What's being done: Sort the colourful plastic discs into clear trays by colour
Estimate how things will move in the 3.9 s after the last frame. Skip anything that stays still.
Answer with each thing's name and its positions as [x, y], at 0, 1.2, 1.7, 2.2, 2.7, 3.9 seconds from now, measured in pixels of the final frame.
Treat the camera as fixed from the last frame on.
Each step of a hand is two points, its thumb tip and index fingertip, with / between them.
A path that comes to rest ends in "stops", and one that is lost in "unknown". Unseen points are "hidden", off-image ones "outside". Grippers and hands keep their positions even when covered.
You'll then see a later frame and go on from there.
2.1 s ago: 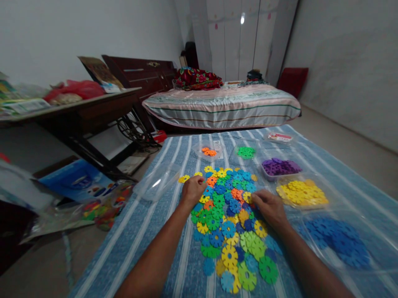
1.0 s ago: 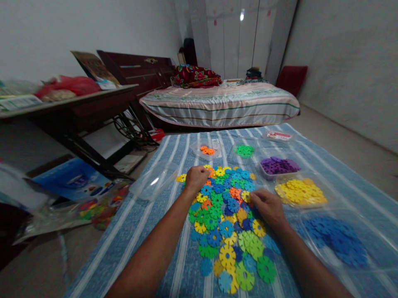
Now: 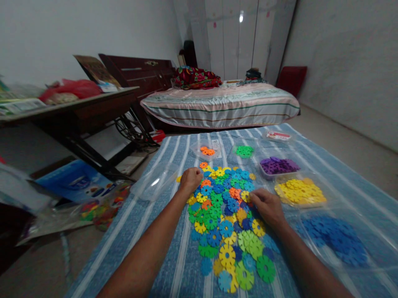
orange plastic disc: [204, 166] [204, 166] [204, 150] hidden hidden hidden
left hand: [200, 176]/[201, 178] [204, 171]/[202, 168] [205, 155]/[203, 157] [202, 186]/[201, 188] [209, 186]/[205, 185] [208, 189]/[209, 187]

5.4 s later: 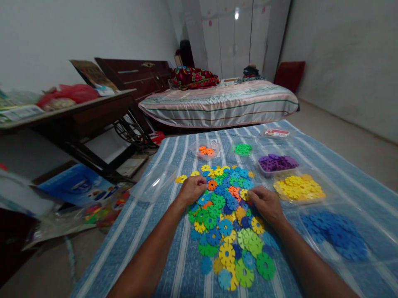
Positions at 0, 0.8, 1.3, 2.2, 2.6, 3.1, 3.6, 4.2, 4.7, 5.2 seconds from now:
yellow plastic disc: hidden hidden hidden hidden hidden hidden hidden [258, 218] [264, 208] [244, 211]
left hand: [207, 187]/[207, 188] [215, 206]/[215, 204] [196, 197]/[196, 200] [199, 184]/[193, 181] [215, 196]/[215, 188] [204, 199]/[204, 194] [203, 200]/[205, 198] stops
right hand: [250, 193]/[248, 199] [250, 192]/[249, 199] [250, 194]/[250, 200] [250, 194]/[249, 198] [251, 193]/[250, 197] [252, 192]/[250, 195] [248, 200]/[248, 199] [258, 224]/[259, 217] [273, 210]/[269, 210] [247, 216]/[248, 211]

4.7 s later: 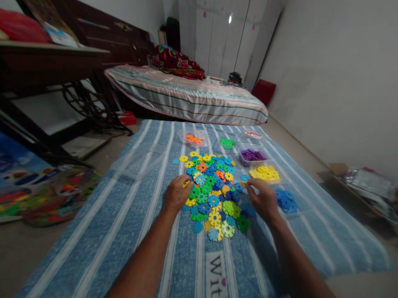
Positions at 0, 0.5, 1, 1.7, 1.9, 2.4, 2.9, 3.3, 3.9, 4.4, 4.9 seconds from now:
yellow plastic disc: [244, 185] [227, 190] [228, 190] [234, 192] [235, 194] [258, 178] hidden hidden hidden hidden hidden
right hand: [250, 184]/[247, 186] [229, 192]/[229, 189] [232, 196]/[230, 194] [234, 199]/[231, 195] [235, 200]/[233, 201] [252, 179]/[251, 177] [225, 194]/[226, 195] [228, 194]/[225, 195] [229, 196]/[225, 198] [228, 198]/[228, 195] [236, 190]/[234, 193]

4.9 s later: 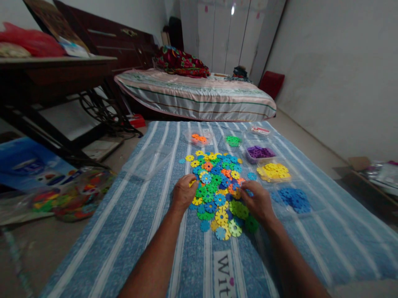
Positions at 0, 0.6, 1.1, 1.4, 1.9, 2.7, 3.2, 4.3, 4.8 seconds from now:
yellow plastic disc: hidden hidden hidden hidden hidden hidden [247, 195] [245, 194] [275, 173]
right hand: [243, 189]/[241, 191] [236, 188]/[234, 185] [237, 195]/[236, 188] [241, 199]/[240, 191] [242, 199]/[241, 199] [243, 196]/[240, 191] [249, 198]/[246, 194] [247, 195]/[244, 197] [268, 170]/[264, 168]

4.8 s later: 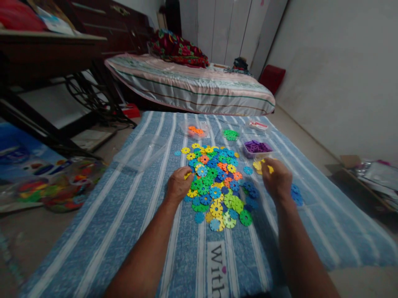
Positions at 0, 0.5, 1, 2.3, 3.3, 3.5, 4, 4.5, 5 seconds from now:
green plastic disc: hidden [242, 185] [246, 187] [244, 190] [234, 135] hidden hidden hidden hidden
green plastic disc: [246, 218] [246, 218] [246, 218] [246, 218] [246, 218] [246, 218] [246, 216] [233, 215] [233, 128]
right hand: [263, 165]/[259, 163] [247, 186]/[242, 186] [249, 184]/[245, 183] [252, 193]/[245, 190] [236, 139]/[237, 144] [236, 166]/[236, 169] [249, 221]/[247, 216] [240, 218]/[242, 221] [234, 137]/[236, 140]

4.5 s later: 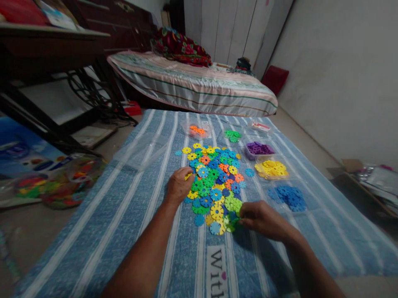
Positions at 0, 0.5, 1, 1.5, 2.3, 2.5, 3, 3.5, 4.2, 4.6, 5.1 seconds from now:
green plastic disc: [235, 219] [236, 130] hidden hidden hidden hidden hidden hidden hidden hidden hidden
blue plastic disc: hidden hidden [258, 207] [257, 206] [255, 201] [264, 194] hidden hidden hidden hidden hidden
blue plastic disc: hidden hidden hidden hidden hidden [257, 207] [258, 207] [257, 206] [256, 206] [295, 194] hidden
right hand: [242, 222]/[244, 225] [237, 138]/[239, 142] [253, 191]/[252, 189] [260, 210]/[260, 210] [260, 198]/[259, 205] [272, 196]/[271, 202] [262, 215]/[261, 208] [260, 216]/[260, 214] [261, 208]/[262, 215] [299, 195]/[295, 195] [260, 218]/[261, 212]

